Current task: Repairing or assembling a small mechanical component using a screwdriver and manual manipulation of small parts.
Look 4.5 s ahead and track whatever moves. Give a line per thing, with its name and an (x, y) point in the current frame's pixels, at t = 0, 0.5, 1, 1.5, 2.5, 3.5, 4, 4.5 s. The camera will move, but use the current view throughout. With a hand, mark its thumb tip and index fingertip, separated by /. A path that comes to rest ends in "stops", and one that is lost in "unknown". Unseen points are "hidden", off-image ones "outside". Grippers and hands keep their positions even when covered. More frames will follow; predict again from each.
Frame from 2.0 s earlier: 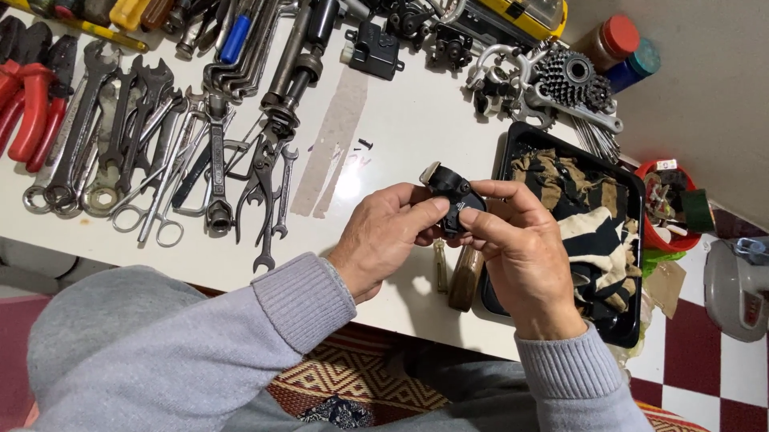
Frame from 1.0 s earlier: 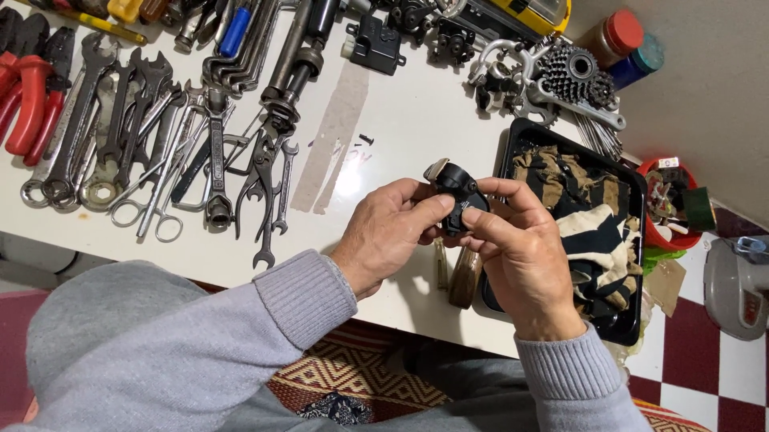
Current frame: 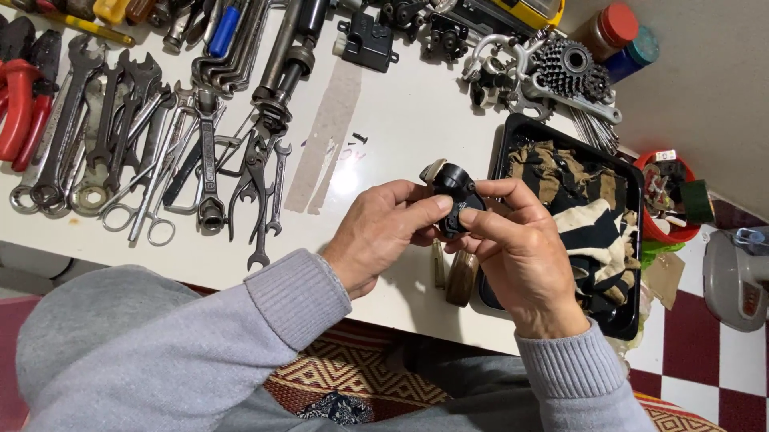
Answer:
black bicycle shifter with clamp ring: (453, 198) (450, 194) (441, 183) (445, 191) (396, 164) (407, 182) (408, 184) (404, 174)
translucent amber tester screwdriver: (437, 264) (437, 264) (437, 264) (437, 264) (437, 264) (438, 221) (454, 214) (498, 189)
left hand: (453, 201)/(444, 207) (457, 200)/(452, 210) (446, 189)/(449, 203) (449, 206)/(441, 187) (395, 175)/(386, 162) (406, 192)/(393, 175) (407, 194)/(394, 173) (397, 176)/(398, 164)
right hand: (466, 212)/(474, 187) (457, 213)/(476, 184) (440, 219)/(463, 188) (444, 224)/(455, 188) (453, 236)/(450, 229) (431, 254)/(435, 233) (449, 241)/(445, 219) (506, 214)/(488, 193)

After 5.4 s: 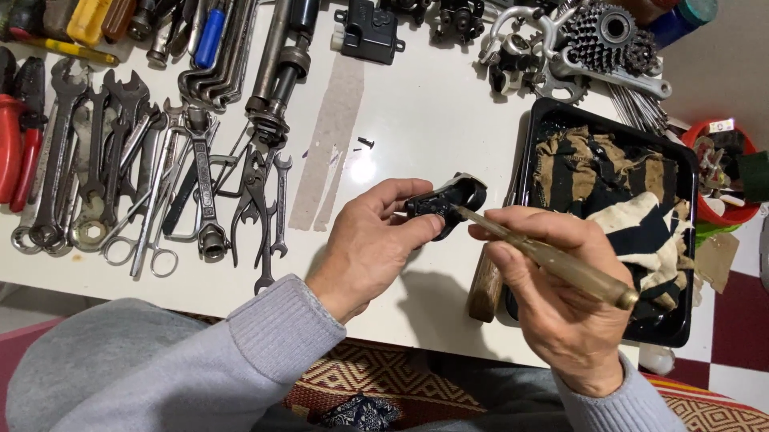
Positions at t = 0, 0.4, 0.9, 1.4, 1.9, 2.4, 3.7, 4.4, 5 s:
translucent amber tester screwdriver: (547, 254) (528, 242) (530, 237) (533, 241) (533, 235) (525, 248) (532, 248) stops
left hand: (439, 223)/(435, 190) (440, 225)/(435, 192) (440, 230)/(437, 197) (438, 227)/(435, 196) (434, 224)/(440, 193) (437, 229)/(434, 208) stops
right hand: (499, 250)/(516, 222) (488, 236)/(506, 214) (489, 237)/(501, 215) (485, 242)/(493, 219) (489, 238)/(501, 212) (473, 245)/(490, 227) (470, 243)/(485, 223) (474, 243)/(490, 224) (476, 242)/(494, 226)

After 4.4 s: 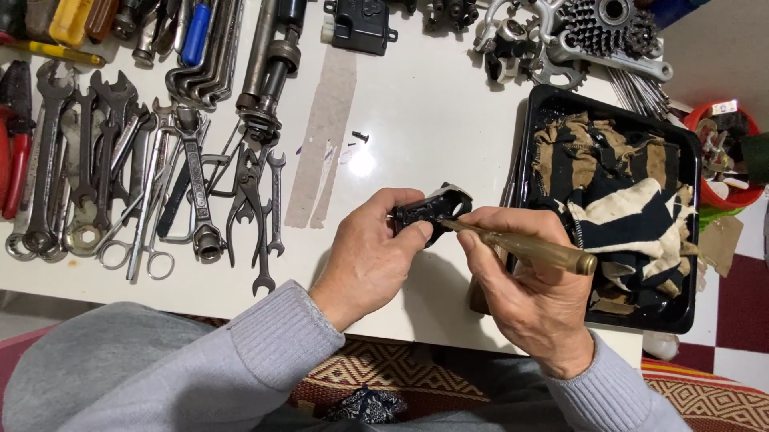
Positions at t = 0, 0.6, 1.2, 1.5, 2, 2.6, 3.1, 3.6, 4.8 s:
black bicycle shifter with clamp ring: (430, 210) (430, 211) (427, 211) (426, 206) (422, 206) (436, 217) (450, 224) (452, 223) (457, 221)
translucent amber tester screwdriver: (521, 244) (523, 243) (506, 255) (493, 270) (480, 284) (577, 206) (519, 211) (528, 206) (530, 211)
left hand: (423, 225)/(423, 201) (425, 227)/(428, 204) (422, 229)/(418, 207) (422, 224)/(414, 204) (417, 222)/(412, 205) (428, 229)/(428, 207) (445, 242)/(450, 214) stops
right hand: (467, 238)/(482, 219) (469, 237)/(487, 220) (457, 245)/(467, 233) (446, 250)/(464, 245) (436, 252)/(453, 254) (525, 214)/(514, 198) (486, 214)/(469, 199) (490, 210)/(473, 204) (493, 236)/(468, 187)

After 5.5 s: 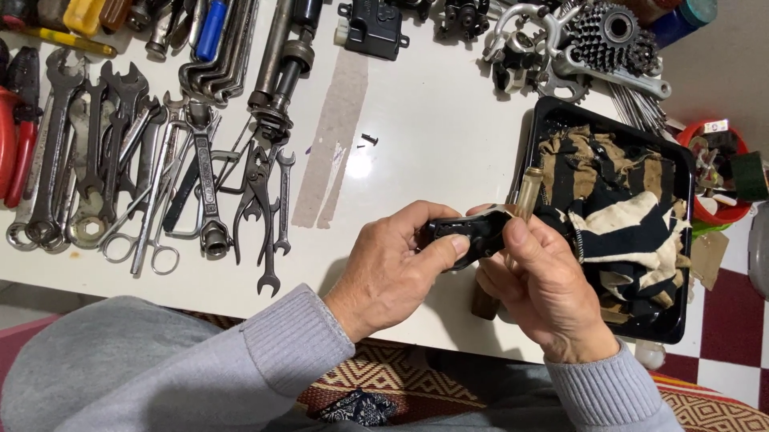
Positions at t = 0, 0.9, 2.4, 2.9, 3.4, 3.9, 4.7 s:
black bicycle shifter with clamp ring: (466, 234) (466, 235) (462, 234) (454, 223) (451, 219) (453, 218) (448, 222)
translucent amber tester screwdriver: (521, 212) (520, 206) (524, 205) (688, 215) (548, 290) (552, 282) (527, 303)
left hand: (461, 241)/(460, 224) (460, 241)/(460, 225) (458, 250)/(456, 228) (451, 239)/(444, 218) (450, 235)/(438, 215) (452, 236)/(441, 214) (446, 241)/(437, 219)
right hand: (509, 225)/(477, 222) (489, 237)/(474, 218) (491, 231)/(467, 215) (677, 204)/(601, 200) (478, 260)/(488, 245) (481, 253)/(491, 240) (468, 257)/(475, 253)

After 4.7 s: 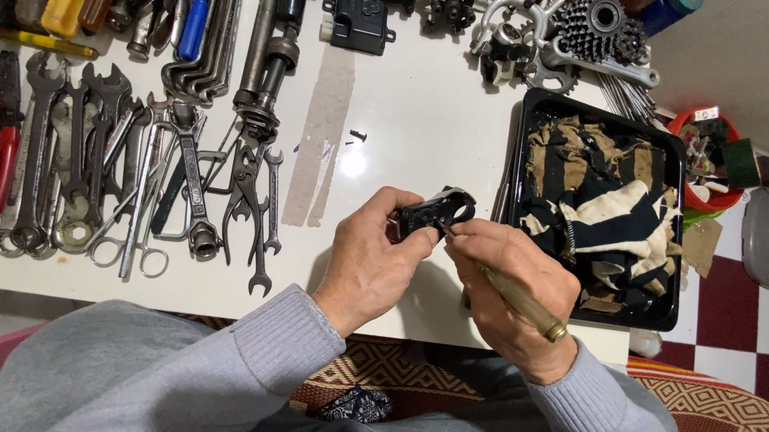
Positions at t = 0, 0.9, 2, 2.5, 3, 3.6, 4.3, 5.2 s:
black bicycle shifter with clamp ring: (434, 214) (433, 207) (409, 197) (426, 200) (430, 208) (438, 244) (413, 256) (400, 238)
translucent amber tester screwdriver: (511, 292) (559, 263) (436, 230) (405, 238) stops
left hand: (431, 233)/(423, 212) (430, 225)/(426, 204) (415, 218)/(403, 200) (424, 213)/(410, 202) (426, 222)/(412, 190) (438, 250)/(418, 202) (419, 276)/(412, 263) (398, 234)/(400, 215)
right hand: (451, 248)/(458, 243) (478, 237)/(488, 222) (444, 245)/(446, 204) (438, 228)/(438, 195) (446, 226)/(445, 195) (454, 257)/(453, 210) (424, 269)/(431, 220) (449, 231)/(440, 200)

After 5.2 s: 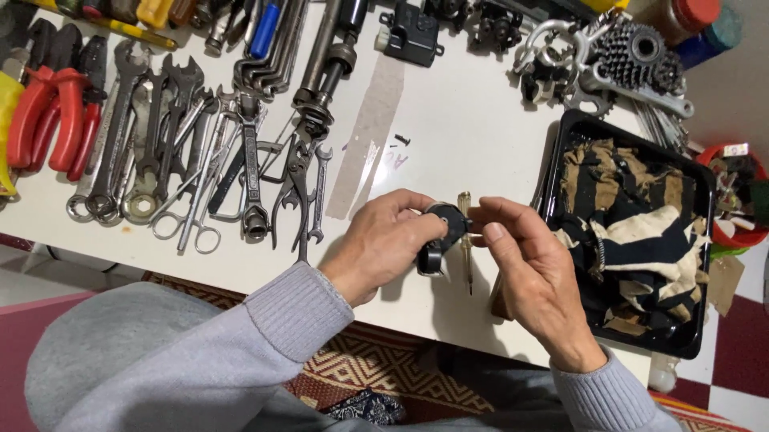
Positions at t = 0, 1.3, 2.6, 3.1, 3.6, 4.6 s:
black bicycle shifter with clamp ring: (440, 234) (340, 200) (379, 220) (377, 224) (377, 222) (370, 222)
left hand: (441, 229)/(439, 214) (335, 199)/(336, 189) (375, 215)/(375, 195) (375, 219)/(370, 201) (376, 217)/(368, 198) (369, 220)/(362, 200)
right hand: (488, 231)/(480, 202) (399, 151)/(396, 150) (405, 195)/(397, 191) (407, 196)/(398, 201) (405, 196)/(405, 209) (406, 189)/(409, 204)

